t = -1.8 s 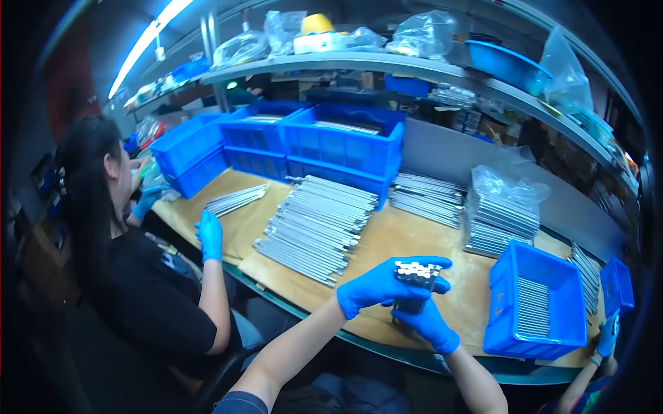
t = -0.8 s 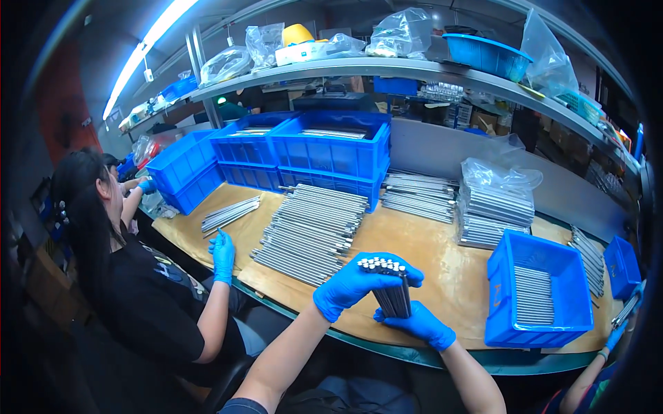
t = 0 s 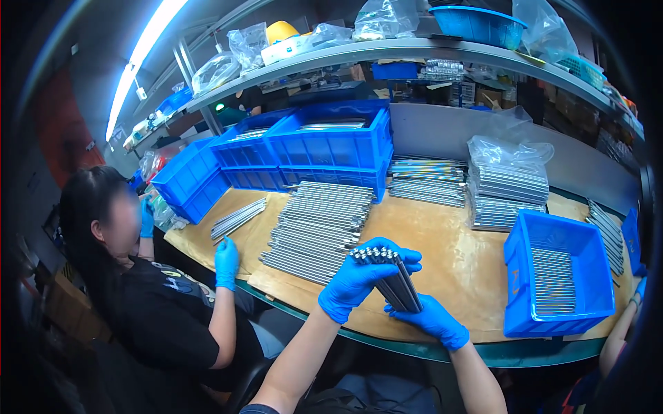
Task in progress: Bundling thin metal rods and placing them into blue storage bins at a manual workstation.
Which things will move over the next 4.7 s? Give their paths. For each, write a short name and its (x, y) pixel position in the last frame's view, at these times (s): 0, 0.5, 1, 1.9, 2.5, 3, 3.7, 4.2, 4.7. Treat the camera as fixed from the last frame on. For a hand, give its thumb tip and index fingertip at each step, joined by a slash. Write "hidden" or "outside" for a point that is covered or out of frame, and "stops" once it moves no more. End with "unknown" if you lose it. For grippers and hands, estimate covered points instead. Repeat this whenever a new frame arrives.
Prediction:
bundle of thin metal rods: (394, 279) (396, 279) (395, 281) (398, 278) (399, 284) (409, 277) (402, 346) stops
left hand: (394, 269)/(407, 249) (398, 268)/(412, 248) (395, 273)/(412, 247) (397, 269)/(419, 243) (396, 288)/(425, 255) (426, 276)/(430, 274) (405, 364)/(414, 366) (391, 359)/(400, 362) (398, 365)/(403, 361)
right hand: (395, 313)/(390, 301) (396, 312)/(390, 299) (396, 312)/(392, 301) (397, 312)/(392, 299) (397, 315)/(393, 300) (397, 318)/(393, 308) (391, 380)/(381, 375) (400, 380)/(388, 375) (399, 386)/(391, 382)

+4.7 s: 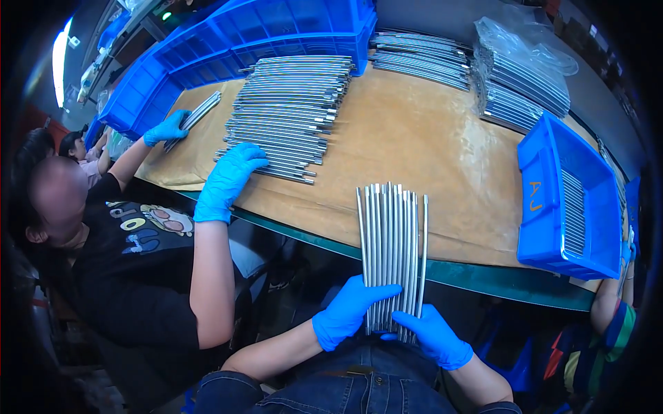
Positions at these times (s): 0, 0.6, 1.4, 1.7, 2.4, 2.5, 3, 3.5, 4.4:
bundle of thin metal rods: (393, 264) (388, 264) (392, 265) (393, 265) (395, 266) (389, 264) (397, 265) (392, 258) (428, 207)
left hand: (394, 288)/(399, 278) (392, 291)/(397, 282) (404, 289)/(414, 280) (406, 286)/(416, 281) (405, 286)/(415, 281) (405, 285)/(414, 280) (402, 288)/(415, 277) (396, 294)/(409, 282) (490, 243)/(482, 214)
right hand: (396, 313)/(385, 306) (398, 316)/(390, 307) (399, 317)/(387, 317) (436, 278)/(439, 269) (487, 219)/(496, 202) (456, 280)/(459, 265) (404, 313)/(368, 317) (374, 305)/(361, 310) (411, 250)/(409, 225)

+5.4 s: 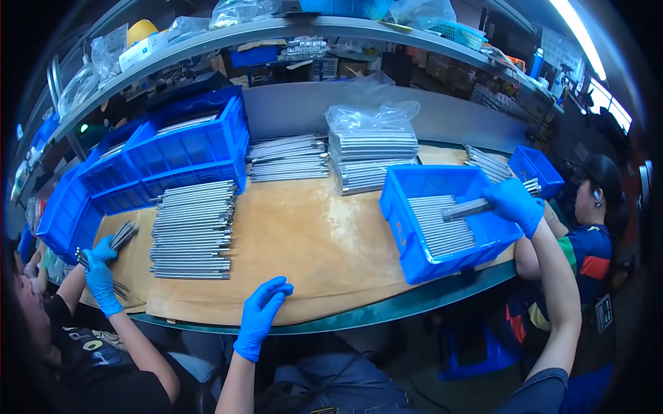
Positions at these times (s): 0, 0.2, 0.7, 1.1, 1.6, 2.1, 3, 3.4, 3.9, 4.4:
bundle of thin metal rods: (489, 203) (461, 232) (455, 245) (450, 243) hidden hidden hidden hidden hidden hidden
bundle of thin metal rods: hidden hidden hidden hidden hidden (286, 172) (285, 187) (285, 201) (288, 194) (292, 205)
left hand: (282, 295)/(284, 281) (280, 294)/(282, 283) (285, 294)/(286, 284) (292, 295)/(290, 284) (300, 297)/(298, 288) (296, 303)/(297, 291) (293, 303)/(296, 291) (291, 300)/(295, 288) (292, 295)/(296, 285) (291, 290)/(295, 281)
right hand: (492, 204)/(486, 199) (463, 237)/(454, 231) (450, 263)/(442, 249) (450, 249)/(446, 243) (323, 199)/(315, 184) (283, 171)/(291, 162) (278, 181)/(296, 179) (284, 220)/(289, 191) (294, 207)/(299, 187) (292, 218)/(302, 202)

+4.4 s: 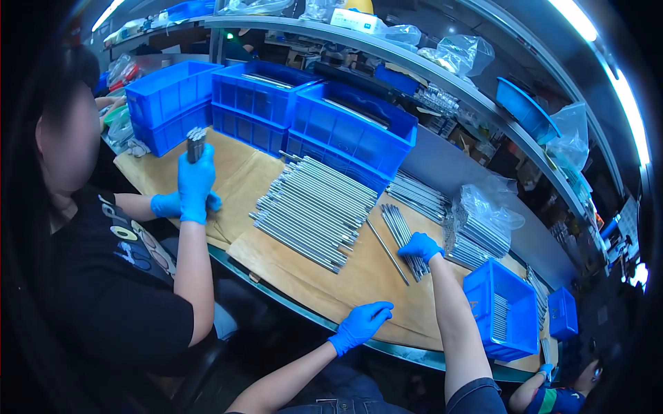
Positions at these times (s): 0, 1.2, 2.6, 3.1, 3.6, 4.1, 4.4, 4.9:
bundle of thin metal rods: (405, 241) (405, 243) (435, 287) (423, 284) (411, 353) (415, 369) (421, 366) (401, 368)
left hand: (388, 311)/(391, 306) (391, 311)/(393, 305) (461, 299)/(467, 283) (447, 288)/(444, 285) (418, 334)/(419, 340) (427, 366)/(429, 369) (428, 362)/(433, 365) (414, 367)/(413, 371)
right hand: (401, 253)/(412, 244) (408, 259)/(414, 257) (401, 310)/(398, 295) (395, 318)/(393, 309) (408, 378)/(396, 376) (438, 396)/(420, 396) (456, 399)/(455, 384) (403, 396)/(383, 393)

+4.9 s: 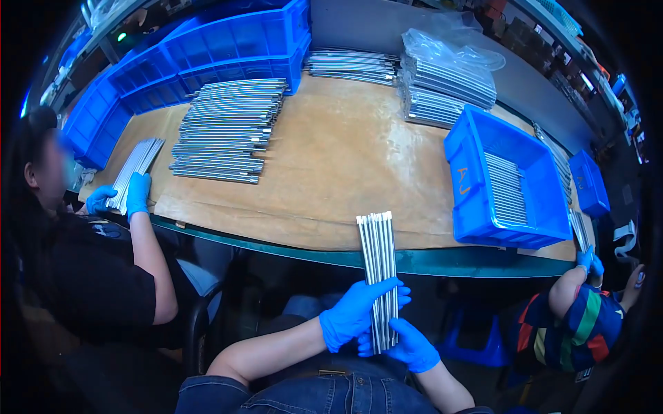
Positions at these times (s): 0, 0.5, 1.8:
left hand: (393, 280)/(400, 283) (372, 284)/(385, 283) (369, 291)/(373, 284)
right hand: (391, 320)/(368, 319) (371, 331)/(351, 322) (378, 332)/(362, 320)

